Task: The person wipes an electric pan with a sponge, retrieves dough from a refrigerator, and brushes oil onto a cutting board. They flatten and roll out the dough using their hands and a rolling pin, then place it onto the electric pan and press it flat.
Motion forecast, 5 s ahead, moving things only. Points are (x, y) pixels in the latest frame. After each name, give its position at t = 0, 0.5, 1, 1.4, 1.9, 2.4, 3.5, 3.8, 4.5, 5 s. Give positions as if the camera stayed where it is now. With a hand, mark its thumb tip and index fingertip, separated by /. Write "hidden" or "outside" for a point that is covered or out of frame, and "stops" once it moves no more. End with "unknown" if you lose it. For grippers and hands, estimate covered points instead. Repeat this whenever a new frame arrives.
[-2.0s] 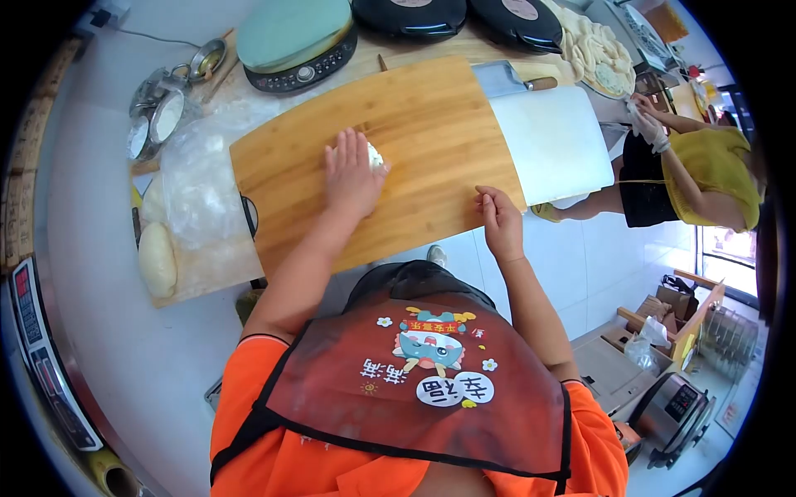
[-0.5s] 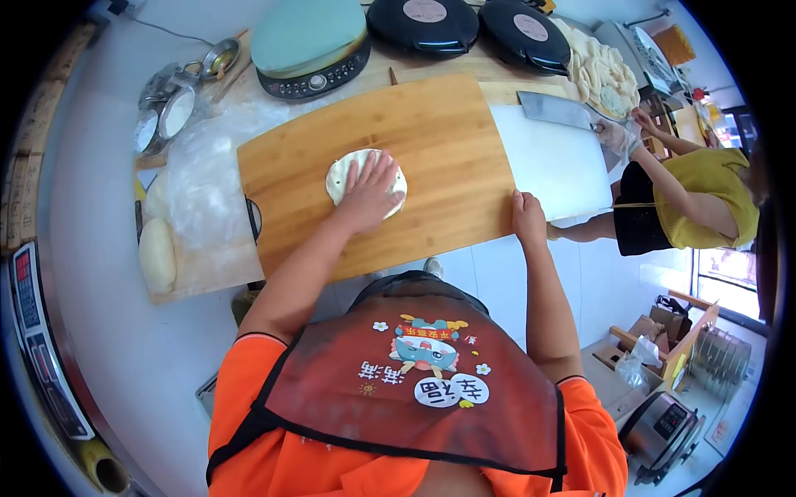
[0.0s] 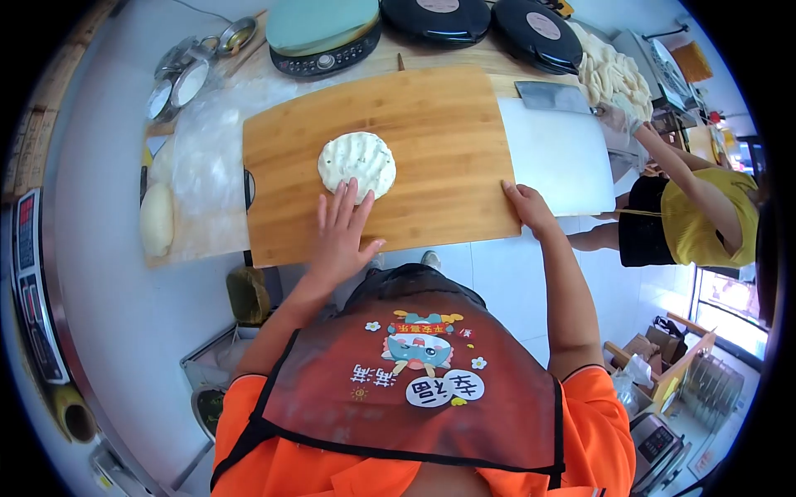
round scallion dough: (357, 166) (340, 164) (340, 164) (340, 164) (340, 164) (340, 164) (340, 164) (340, 164) (340, 164) (362, 165)
large bamboo cutting board: (379, 169) (387, 172) (390, 175) (399, 169) (389, 168) (365, 162) (377, 174) stops
long tapered wooden stick: (400, 62) (400, 62) (400, 62) (442, 82) (495, 115) (543, 153) (524, 141) stops
dark rolling pin: hidden hidden hidden hidden hidden hidden (140, 193) (144, 197) (289, 175) (360, 164)
left hand: (376, 235)/(367, 193) (466, 206)/(482, 177) (527, 220)/(505, 208) (531, 218)/(514, 206) (546, 210)/(522, 199) (518, 175)/(499, 166) (138, 211)/(138, 211) (150, 208)/(147, 210) (257, 178)/(264, 162) (350, 151)/(355, 120)
right hand: (505, 182)/(504, 198) (509, 207)/(496, 216) (505, 231)/(492, 233) (453, 153)/(449, 146) (511, 180)/(505, 167) (559, 221)/(563, 199) (392, 172)/(395, 150) (373, 181)/(373, 157) (330, 191)/(325, 155) (374, 197)/(395, 167)

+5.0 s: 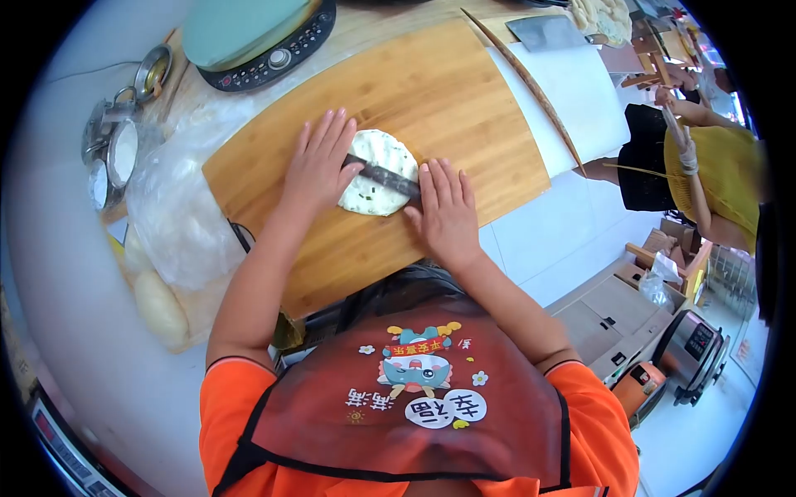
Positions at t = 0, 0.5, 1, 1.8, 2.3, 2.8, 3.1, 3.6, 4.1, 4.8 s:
round scallion dough: (376, 173) (378, 170) (368, 180) (383, 185) (377, 175) (382, 177) (386, 181) (405, 194) (380, 199) (381, 203)
dark rolling pin: (379, 176) (383, 172) (365, 206) (425, 163) (372, 157) (388, 180) (406, 194) (412, 225) (351, 247) (423, 204)
left hand: (359, 164)/(352, 123) (365, 166)/(351, 118) (354, 167)/(345, 122) (441, 113)/(439, 75) (343, 165)/(317, 132) (369, 202)/(338, 164) (384, 201)/(352, 165) (416, 164)/(402, 110) (346, 226)/(354, 184) (475, 183)/(492, 142)
right hand: (410, 210)/(425, 169) (406, 205)/(432, 156) (393, 218)/(417, 170) (442, 199)/(449, 166) (395, 138)/(394, 99) (427, 189)/(422, 139) (427, 191)/(422, 142) (461, 245)/(449, 216) (384, 289)/(379, 260) (437, 253)/(449, 224)

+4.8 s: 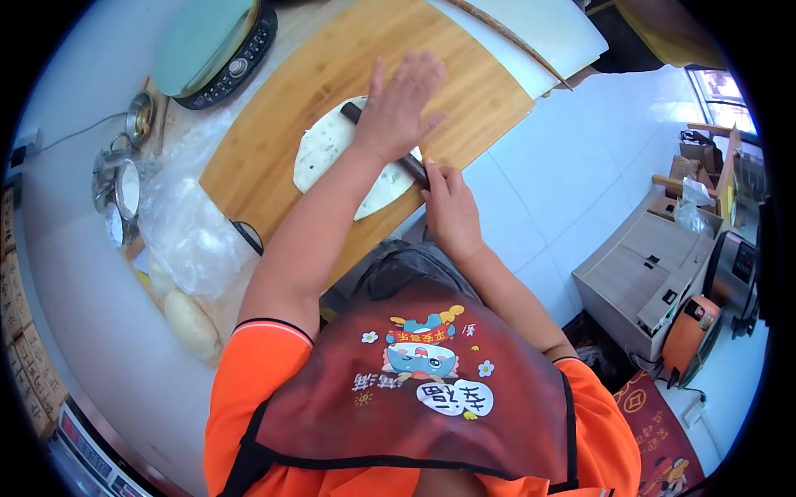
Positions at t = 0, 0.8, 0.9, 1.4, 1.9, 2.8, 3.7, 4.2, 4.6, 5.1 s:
round scallion dough: (352, 158) (356, 138) (356, 137) (365, 133) (361, 144) (357, 153) (359, 151) (353, 147) (360, 140) (351, 134)
dark rolling pin: (396, 149) (459, 87) (455, 82) (405, 103) (398, 183) (356, 206) (445, 148) (461, 107) (393, 156) (446, 115)
left hand: (441, 113)/(440, 67) (432, 134)/(416, 94) (427, 128)/(408, 88) (322, 90)/(296, 70) (384, 228)/(358, 178) (349, 183)/(344, 142) (353, 146)/(318, 119) (400, 124)/(378, 86) (393, 139)/(386, 90) (459, 85)/(447, 37)
right hand: (429, 198)/(430, 163) (488, 138)/(486, 116) (488, 132)/(486, 110) (466, 127)/(452, 103) (458, 205)/(446, 164) (393, 250)/(386, 213) (464, 210)/(472, 172) (484, 163)/(490, 129) (427, 204)/(420, 167) (481, 161)/(478, 126)

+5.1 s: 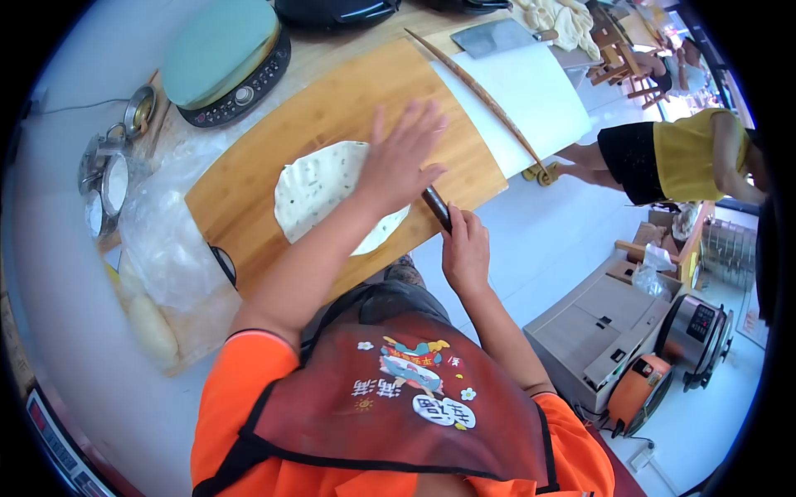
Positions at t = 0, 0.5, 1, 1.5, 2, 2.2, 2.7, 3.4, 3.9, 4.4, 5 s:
round scallion dough: (338, 196) (346, 198) (338, 199) (335, 214) (335, 214) (331, 215) (331, 216) (320, 213) (329, 203) stops
dark rolling pin: (425, 191) (353, 156) (367, 200) (346, 273) (311, 262) (289, 265) (297, 267) (306, 208) (280, 180) (285, 190) (276, 96)
left hand: (443, 168)/(444, 121) (324, 148)/(307, 118) (352, 186)/(338, 146) (317, 260)/(307, 209) (308, 241)/(314, 204) (278, 256)/(276, 220) (321, 210)/(314, 175) (318, 249)/(283, 223) (255, 199)/(223, 193) (261, 222)/(219, 221) (321, 179)/(285, 161)
right hand: (448, 235)/(452, 204) (385, 172)/(376, 143) (398, 216)/(392, 189) (389, 307)/(382, 278) (331, 310)/(329, 277) (314, 311)/(301, 283) (317, 312)/(313, 278) (338, 176)/(308, 171) (273, 149)/(252, 128) (312, 166)/(301, 154) (313, 103)/(329, 101)

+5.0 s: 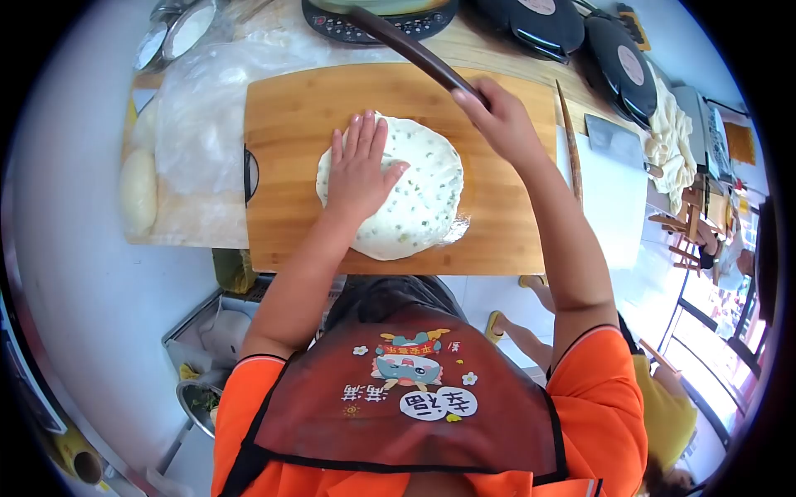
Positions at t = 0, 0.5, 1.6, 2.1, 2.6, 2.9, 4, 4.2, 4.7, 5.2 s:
round scallion dough: (392, 186) (396, 187) (404, 189) (401, 189) (396, 192) (395, 199) (408, 199) (411, 200) (404, 192) (404, 189)
dark rolling pin: (423, 58) (526, 190) (537, 189) (542, 191) stops
left hand: (400, 160)/(378, 119) (454, 184)/(453, 140) (399, 158)/(392, 117) (373, 161)/(347, 119) (354, 223)/(334, 177) (375, 286)/(380, 242) unknown
right hand: (456, 94)/(465, 101) (528, 230)/(538, 230) (532, 227)/(540, 227) stops

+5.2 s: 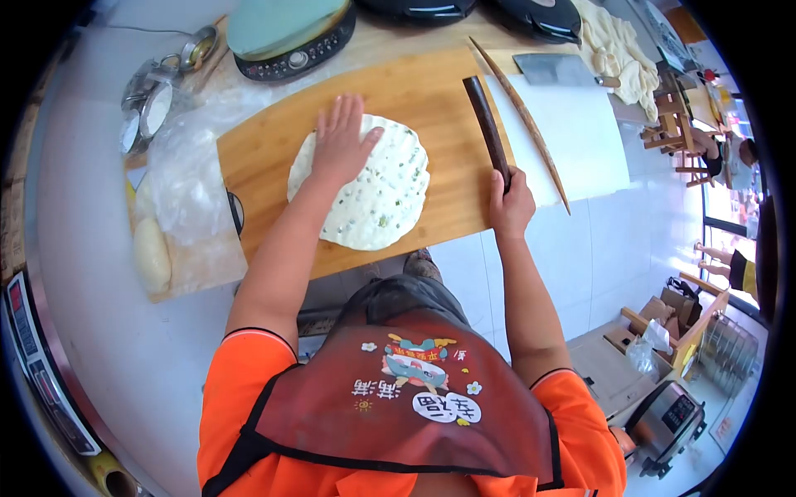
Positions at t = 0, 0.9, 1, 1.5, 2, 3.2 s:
dark rolling pin: (489, 132) (491, 133) (491, 132) (453, 163) (409, 199) (531, 131)
left hand: (381, 135)/(360, 102) (341, 196)/(317, 164) (332, 191)/(304, 160) (371, 255)/(351, 210) (342, 235)/(319, 194) (355, 157)/(325, 129)
right hand: (495, 170)/(505, 169) (494, 172)/(505, 171) (495, 171)/(505, 171) (473, 207)/(482, 196) (436, 240)/(444, 226) (538, 174)/(548, 164)

